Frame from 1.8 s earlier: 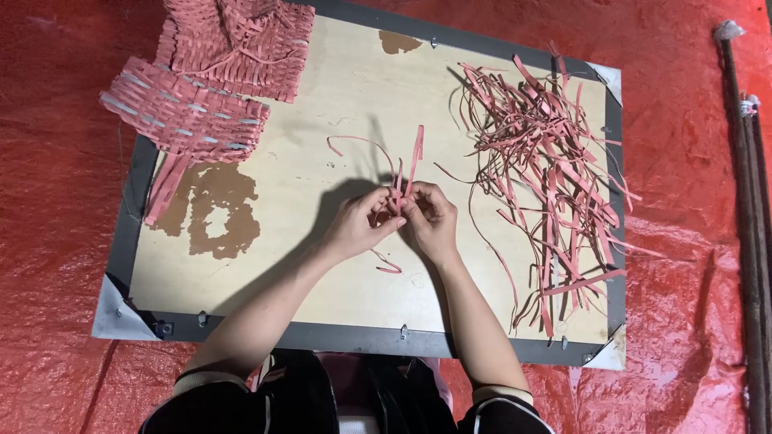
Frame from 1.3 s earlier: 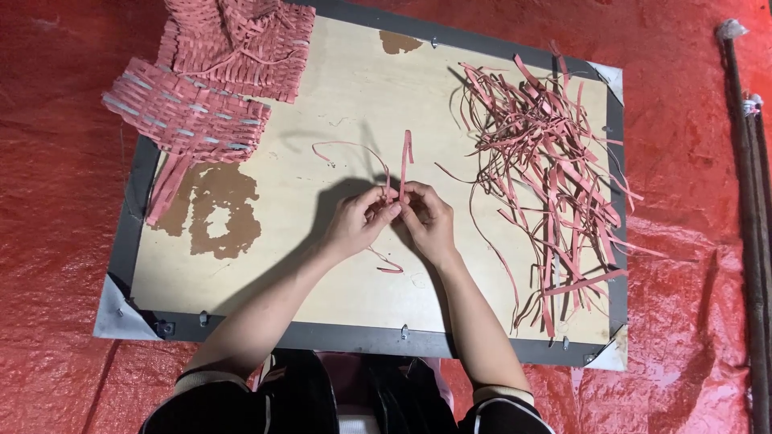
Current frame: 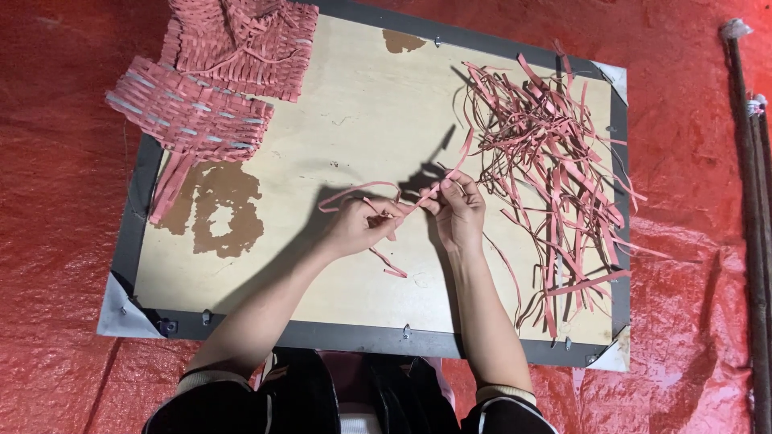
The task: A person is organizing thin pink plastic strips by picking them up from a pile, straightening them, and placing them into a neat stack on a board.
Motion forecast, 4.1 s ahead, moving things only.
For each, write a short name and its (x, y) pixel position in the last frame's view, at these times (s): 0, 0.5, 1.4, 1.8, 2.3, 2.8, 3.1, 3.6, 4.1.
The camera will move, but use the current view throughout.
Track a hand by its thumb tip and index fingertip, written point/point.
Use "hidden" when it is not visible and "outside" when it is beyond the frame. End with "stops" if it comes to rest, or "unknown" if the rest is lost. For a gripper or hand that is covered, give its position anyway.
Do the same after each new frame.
pink strip with curled end: (396, 193) (398, 196) (400, 204) (396, 208) (385, 208) (382, 213) (385, 215) (393, 217) (385, 214)
pink strip with bent tip: (429, 194) (431, 192) (426, 194) (429, 190) (412, 202) (407, 204) (404, 203) (406, 209) (395, 212)
left hand: (398, 219)/(403, 220) (401, 228)/(407, 220) (404, 248)/(414, 224) (401, 259)/(413, 224) (389, 217)/(395, 214) (390, 232)/(390, 221) (393, 229)/(395, 197) (395, 210)/(393, 172) (370, 183)/(366, 169)
right hand: (445, 182)/(448, 173) (442, 181)/(446, 173) (432, 186)/(433, 181) (427, 188)/(427, 185) (414, 195)/(411, 194) (406, 201)/(399, 206) (394, 213)/(392, 205) (400, 206)/(398, 207) (387, 217)/(387, 217)

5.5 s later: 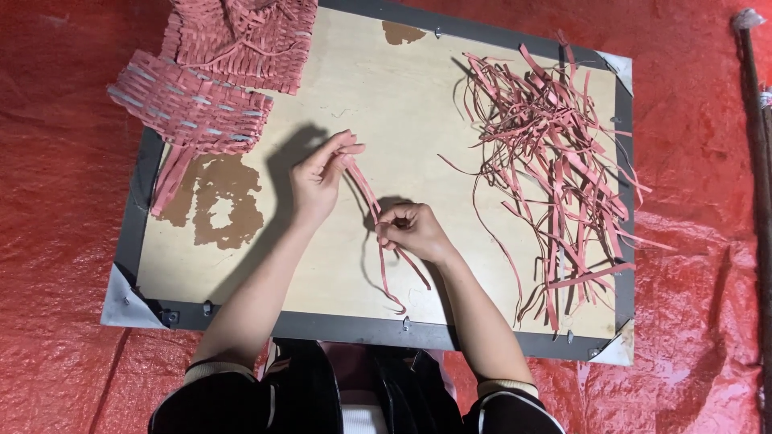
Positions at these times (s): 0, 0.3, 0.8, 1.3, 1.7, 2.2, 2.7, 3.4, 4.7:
pink strip with curled end: (374, 217) (383, 224) (390, 216) (390, 224) (388, 220) (391, 208) (393, 213) (391, 210) (395, 206)
pink strip with bent tip: (380, 215) (390, 203) (401, 199) (401, 193) (401, 192) (400, 208) (403, 213) (400, 208) (400, 206)
left hand: (349, 155)/(348, 133) (349, 155)/(346, 124) (388, 192)/(403, 187) (386, 200)/(400, 192) (384, 203)/(394, 198) (387, 209)/(399, 199) (393, 210)/(404, 200) (398, 220)/(401, 200) (395, 200)/(396, 199)
right hand: (378, 232)/(377, 231) (384, 217)/(383, 219) (392, 200)/(391, 205) (393, 209)/(394, 216) (395, 213)/(388, 212) (390, 259)/(387, 235) (396, 243)/(390, 229) (394, 242)/(386, 237) (403, 239)/(390, 227)

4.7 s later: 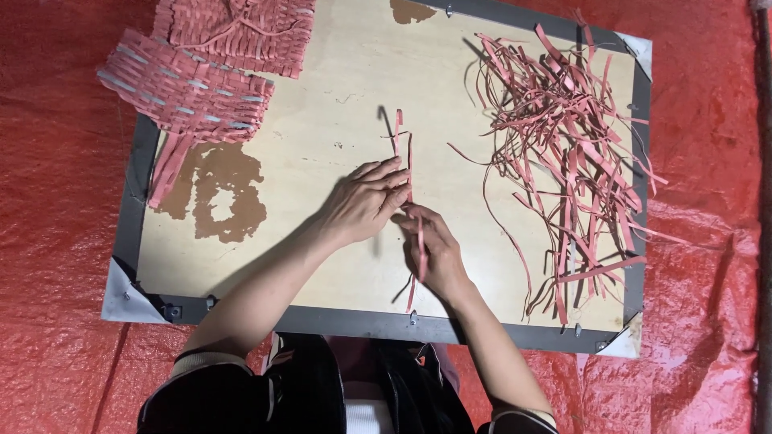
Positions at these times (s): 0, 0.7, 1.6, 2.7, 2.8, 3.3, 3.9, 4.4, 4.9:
pink strip with curled end: (404, 199) (401, 206) (405, 209) (405, 204) (409, 209) (404, 209) (399, 214) (392, 223) (394, 226)
pink strip with bent tip: (410, 199) (410, 203) (412, 205) (414, 204) (416, 205) (412, 204) (410, 210) stops
left hand: (405, 193)/(405, 191) (400, 216)/(410, 191) (408, 222)/(412, 190) (405, 224)/(418, 190) (409, 225)/(419, 188) (403, 224)/(415, 193) (404, 224)/(420, 189) (398, 218)/(421, 194) (400, 213)/(420, 186)
right hand: (413, 234)/(399, 221) (412, 235)/(405, 219) (413, 243)/(408, 240) (395, 254)/(397, 249) (401, 264)/(403, 248) (394, 291)/(389, 245) (395, 290)/(393, 238) (395, 288)/(391, 239) (394, 287)/(388, 251)

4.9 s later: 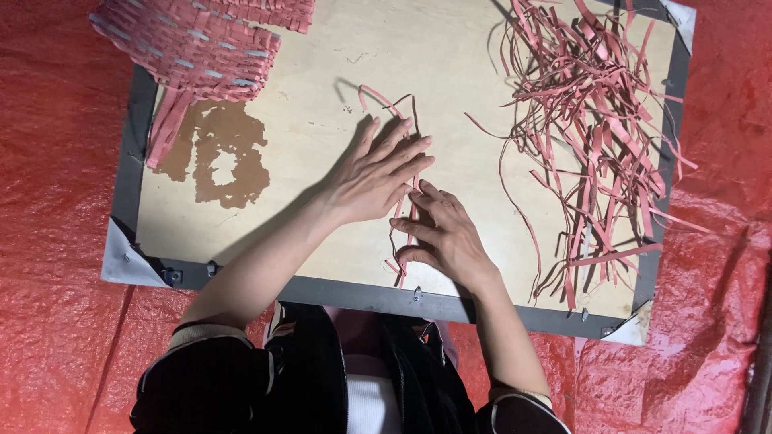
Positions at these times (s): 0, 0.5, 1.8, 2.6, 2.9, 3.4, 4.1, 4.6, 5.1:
pink strip with curled end: (402, 199) (402, 196) (401, 185) (402, 185) (404, 180) (402, 179) (402, 185) (400, 185) (399, 191)
left hand: (408, 186)/(431, 158) (406, 191)/(401, 188) (404, 221)/(416, 192) (407, 220)/(417, 191) (406, 220)/(417, 191) (406, 219)/(418, 189) (406, 220)/(418, 190) (406, 219)/(419, 189) (407, 249)/(419, 188)
right hand: (398, 263)/(394, 225) (399, 264)/(396, 225) (402, 273)/(392, 270) (415, 281)/(414, 278) (410, 274)/(406, 262) (416, 292)/(429, 277) (435, 292)/(425, 282) (397, 294)/(387, 274) (386, 290)/(382, 264)

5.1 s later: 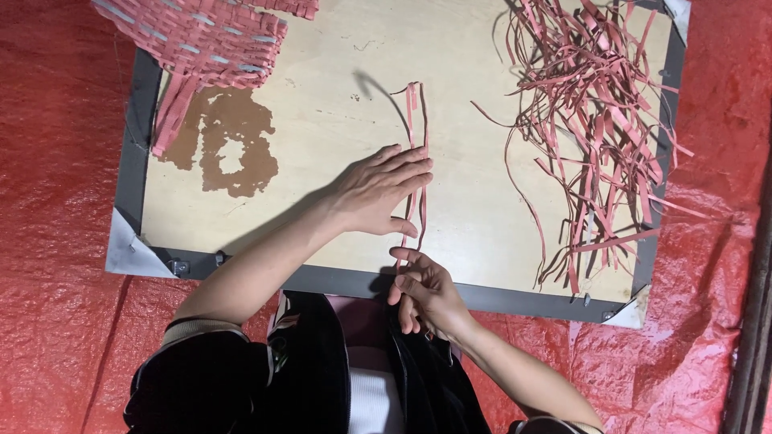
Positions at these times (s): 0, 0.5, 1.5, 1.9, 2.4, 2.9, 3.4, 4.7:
pink strip with bent tip: (425, 178) (425, 181) (425, 175) (424, 180) (423, 180) (425, 173) (426, 174) (432, 156)
left hand: (418, 238)/(429, 178) (415, 235)/(429, 177) (409, 227)/(423, 184) (409, 230)/(424, 185) (409, 231)/(423, 186) (415, 225)/(419, 192) (405, 220)/(426, 186) (413, 220)/(427, 183)
right hand: (398, 279)/(393, 254) (400, 283)/(398, 269) (404, 225)/(429, 160) (403, 241)/(424, 160) (403, 248)/(421, 161) (409, 245)/(401, 149) (410, 241)/(412, 144) (614, 167)/(625, 159)

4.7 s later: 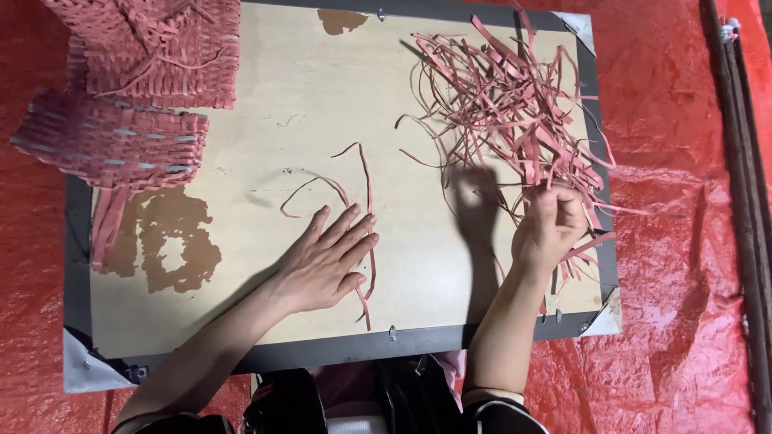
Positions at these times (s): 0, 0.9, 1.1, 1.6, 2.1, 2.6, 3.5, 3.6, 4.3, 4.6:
long wavy pink strip: (549, 178) (473, 177) (437, 176) (451, 167) (377, 168) (369, 173) (374, 179) (375, 178) (380, 178) (385, 177)
right hand: (540, 195)/(549, 185) (424, 223)/(419, 222) (402, 240)/(397, 241) (433, 257)/(428, 253) (394, 252)/(391, 250) (383, 257)/(384, 255) (380, 260)/(376, 267) (386, 255)/(380, 260) (377, 277)/(368, 222) (378, 275)/(373, 217)

